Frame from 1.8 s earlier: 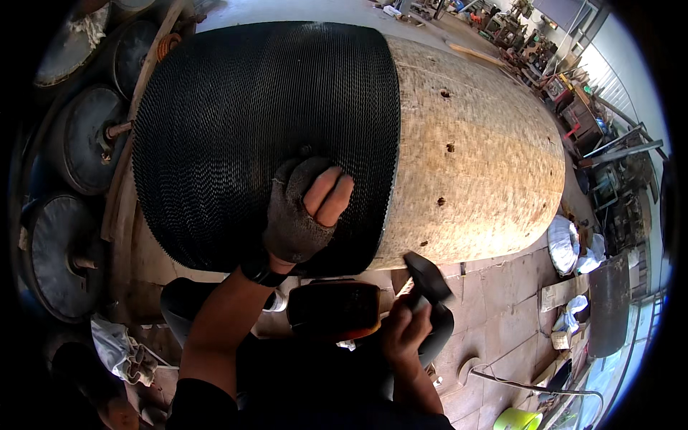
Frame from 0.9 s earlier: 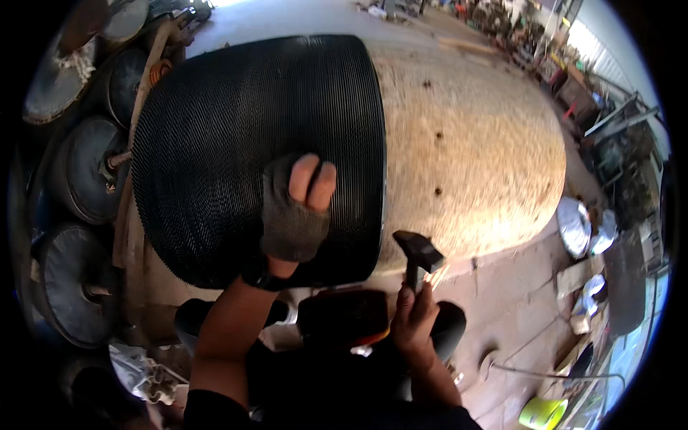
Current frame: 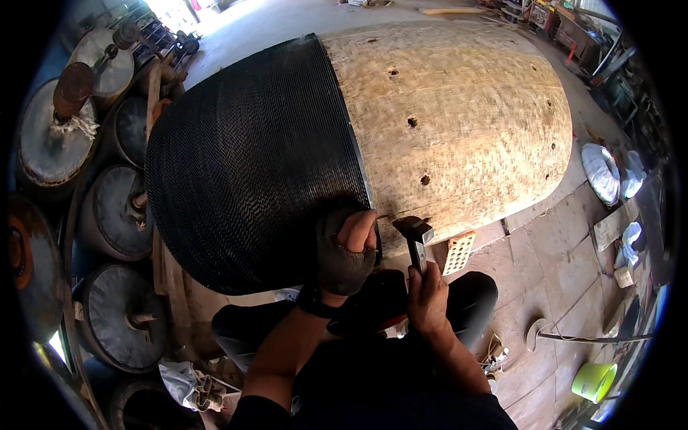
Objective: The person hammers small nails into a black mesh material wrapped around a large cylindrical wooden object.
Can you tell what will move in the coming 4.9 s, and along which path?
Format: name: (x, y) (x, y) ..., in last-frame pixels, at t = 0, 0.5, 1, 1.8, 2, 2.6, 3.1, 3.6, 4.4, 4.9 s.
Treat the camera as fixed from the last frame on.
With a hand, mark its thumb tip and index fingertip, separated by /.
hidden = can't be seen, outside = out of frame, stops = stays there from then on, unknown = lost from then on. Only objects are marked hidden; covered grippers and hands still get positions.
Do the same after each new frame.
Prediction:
hammer: (415, 234) (409, 224) (409, 226) (410, 229) (492, 280) (436, 240) (449, 246) (427, 234) (408, 254) (409, 258)
large wooden drum with black mesh: (351, 149) (351, 149) (351, 149) (351, 149) (351, 149) (351, 149) (348, 143) (347, 145) (354, 172) (350, 170)
left hand: (369, 230)/(373, 213) (383, 217)/(370, 190) (383, 295)/(373, 263) (386, 320)/(386, 314) (386, 315)/(385, 305) (320, 196)/(318, 183) (314, 193)/(319, 174) (306, 189)/(311, 171) (326, 220)/(331, 200) (373, 263)/(378, 239)
right hand: (410, 272)/(419, 268) (410, 264)/(416, 258) (412, 262)/(419, 261) (409, 264)/(414, 266) (444, 286)/(430, 279) (422, 277)/(419, 276) (421, 270)/(420, 280) (416, 270)/(420, 268) (408, 289)/(416, 287) (408, 294)/(416, 290)

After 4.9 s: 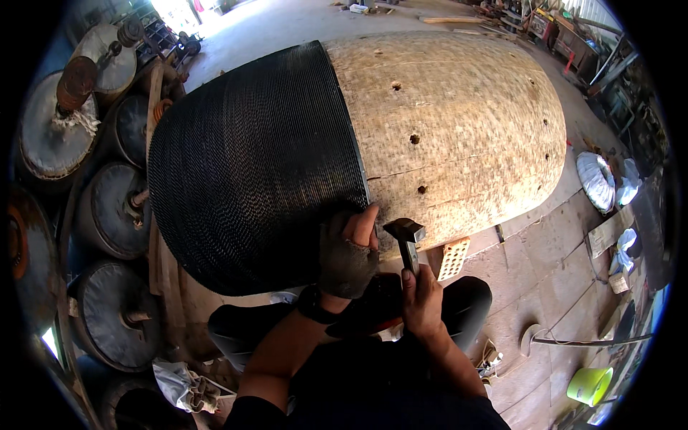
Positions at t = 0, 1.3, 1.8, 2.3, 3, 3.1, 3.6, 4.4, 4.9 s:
hammer: (405, 234) (410, 229) (423, 236) (477, 267) (447, 254) (432, 235) (429, 237) (406, 256) (403, 249)
large wooden drum with black mesh: (353, 157) (353, 157) (353, 157) (353, 157) (353, 157) (353, 157) (346, 150) (350, 178) (350, 178)
left hand: (367, 234)/(373, 204) (387, 318)/(387, 304) (393, 316)/(393, 298) (392, 316)/(394, 302) (343, 248)/(341, 233) (331, 220)/(328, 207) (315, 195)/(322, 174) (363, 254)/(359, 230) (375, 251)/(365, 218)
right hand: (404, 273)/(412, 270) (414, 265)/(414, 270) (416, 275)/(413, 281) (435, 283)/(431, 284) (423, 280)/(418, 281) (418, 267)/(418, 269) (418, 271)/(415, 276) (402, 292)/(407, 295) (401, 288)/(407, 283)

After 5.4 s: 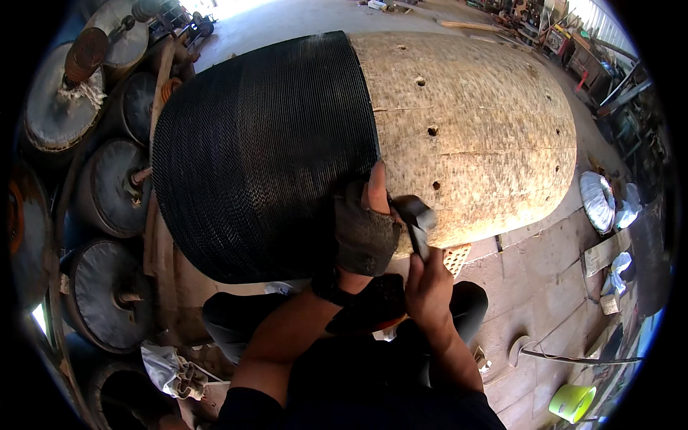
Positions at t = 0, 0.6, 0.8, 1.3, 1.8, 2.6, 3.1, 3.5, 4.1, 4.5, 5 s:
hammer: (414, 217) (434, 225) (442, 226) (509, 311) (416, 213) (425, 214) (461, 245) (413, 241) (410, 247) (408, 247) (446, 271)
left hand: (390, 203)/(380, 162) (393, 282)/(389, 252) (385, 316)/(386, 299) (387, 322)/(392, 310) (383, 327)/(389, 312) (346, 238)/(349, 223) (328, 194)/(331, 176) (315, 195)/(327, 173) (373, 245)/(383, 215) (383, 242)/(383, 206) (386, 279)/(379, 250)
right hand: (416, 256)/(421, 253) (424, 259)/(430, 255) (430, 263)/(425, 269) (457, 289)/(449, 282) (411, 248)/(422, 255) (421, 249)/(422, 257) (430, 268)/(425, 270) (410, 275)/(418, 276) (407, 285)/(417, 278) (406, 283)/(414, 274) (423, 289)/(425, 283)

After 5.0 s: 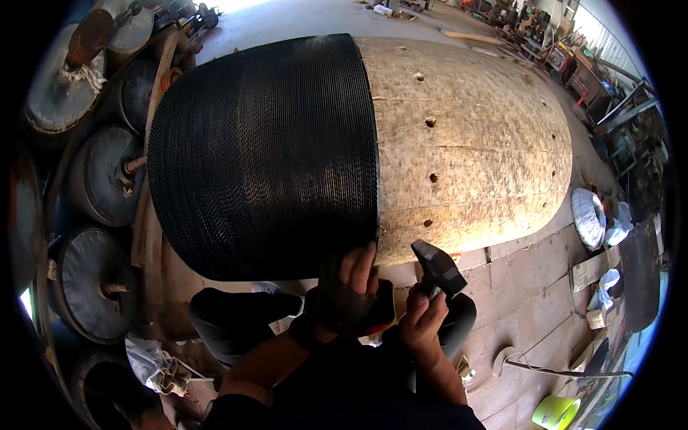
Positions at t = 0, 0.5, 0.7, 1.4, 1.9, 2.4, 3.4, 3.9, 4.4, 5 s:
hammer: (437, 269) (412, 243) (459, 291) (476, 294) (415, 236) (404, 244) (444, 277) (410, 249) (412, 266) (399, 274)
large wooden drum with black mesh: (358, 154) (358, 154) (358, 154) (358, 154) (358, 154) (358, 154) (353, 152) (350, 153) (356, 162) (356, 179)
left hand: (376, 274)/(371, 244) (365, 327)/(372, 314) (365, 331)/(370, 315) (373, 320)/(370, 312) (345, 262)/(352, 243) (332, 194)/(342, 179) (326, 193)/(330, 178) (323, 189)/(326, 176) (316, 178)/(321, 164) (364, 260)/(374, 246)
right hand: (414, 286)/(416, 281) (408, 275)/(409, 275) (413, 292)/(414, 288) (420, 289)/(413, 292) (408, 268)/(404, 279) (403, 279)/(407, 277) (410, 290)/(408, 292) (399, 279)/(406, 279) (400, 299)/(409, 298) (396, 307)/(401, 305)

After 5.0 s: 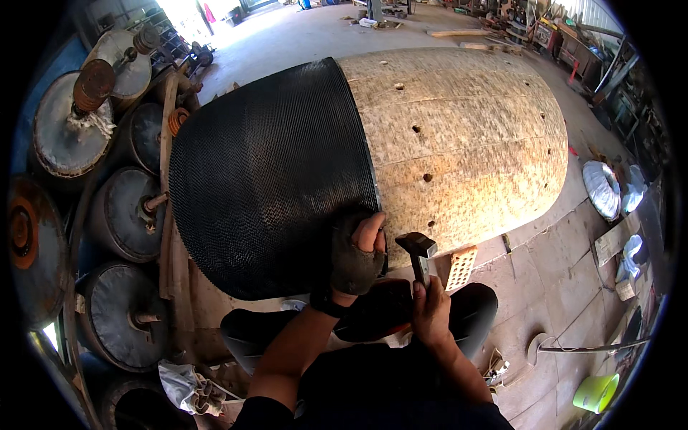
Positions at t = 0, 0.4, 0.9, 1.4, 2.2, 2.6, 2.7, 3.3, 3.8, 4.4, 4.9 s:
hammer: (416, 249) (415, 238) (414, 230) (462, 258) (455, 242) (453, 242) (424, 240) (422, 233) (455, 269) (421, 262) (417, 263)
left hand: (376, 234)/(382, 214) (382, 237)/(386, 204) (386, 229)/(376, 190) (390, 325)/(389, 316) (397, 310)/(394, 295) (345, 234)/(347, 219) (327, 205)/(334, 191) (328, 204)/(328, 189) (320, 200)/(323, 182) (380, 262)/(382, 242) (382, 268)/(385, 238)
right hand: (418, 284)/(423, 282) (419, 274)/(422, 270) (419, 267)/(423, 261) (435, 281)/(430, 277) (424, 270)/(429, 273) (426, 271)/(431, 275) (421, 272)/(424, 277) (418, 265)/(422, 269) (423, 281)/(424, 276) (419, 295)/(423, 295) (416, 298)/(419, 294)

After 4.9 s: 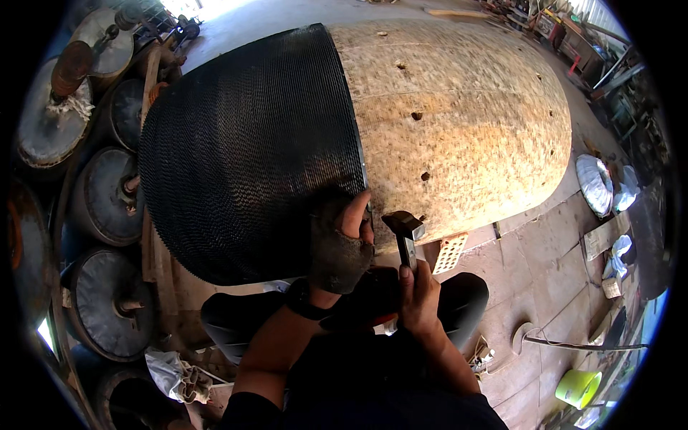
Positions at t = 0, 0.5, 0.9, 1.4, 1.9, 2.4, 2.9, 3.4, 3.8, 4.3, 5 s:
hammer: (404, 229) (409, 231) (403, 222) (444, 251) (402, 226) (451, 250) (408, 225) (424, 246) (408, 251) stops
large wooden drum with black mesh: (351, 144) (351, 144) (351, 144) (351, 144) (351, 144) (351, 144) (351, 144) (348, 142) (350, 161) (358, 183) (358, 183)
left hand: (363, 231)/(368, 194) (376, 227)/(367, 186) (375, 219)/(366, 180) (374, 312)/(371, 298) (373, 311)/(375, 300) (382, 311)/(380, 307) (326, 219)/(326, 212) (317, 198)/(328, 181) (326, 214)/(335, 194) (370, 257)/(377, 231) (380, 255)/(372, 221)
right hand: (403, 270)/(407, 265) (402, 271)/(411, 260) (404, 266)/(410, 261) (413, 274)/(412, 273) (404, 266)/(405, 267) (422, 280)/(418, 280) (406, 259)/(412, 259) (411, 277)/(410, 275) (404, 285)/(414, 285) (407, 290)/(413, 286) (403, 290)/(410, 282)

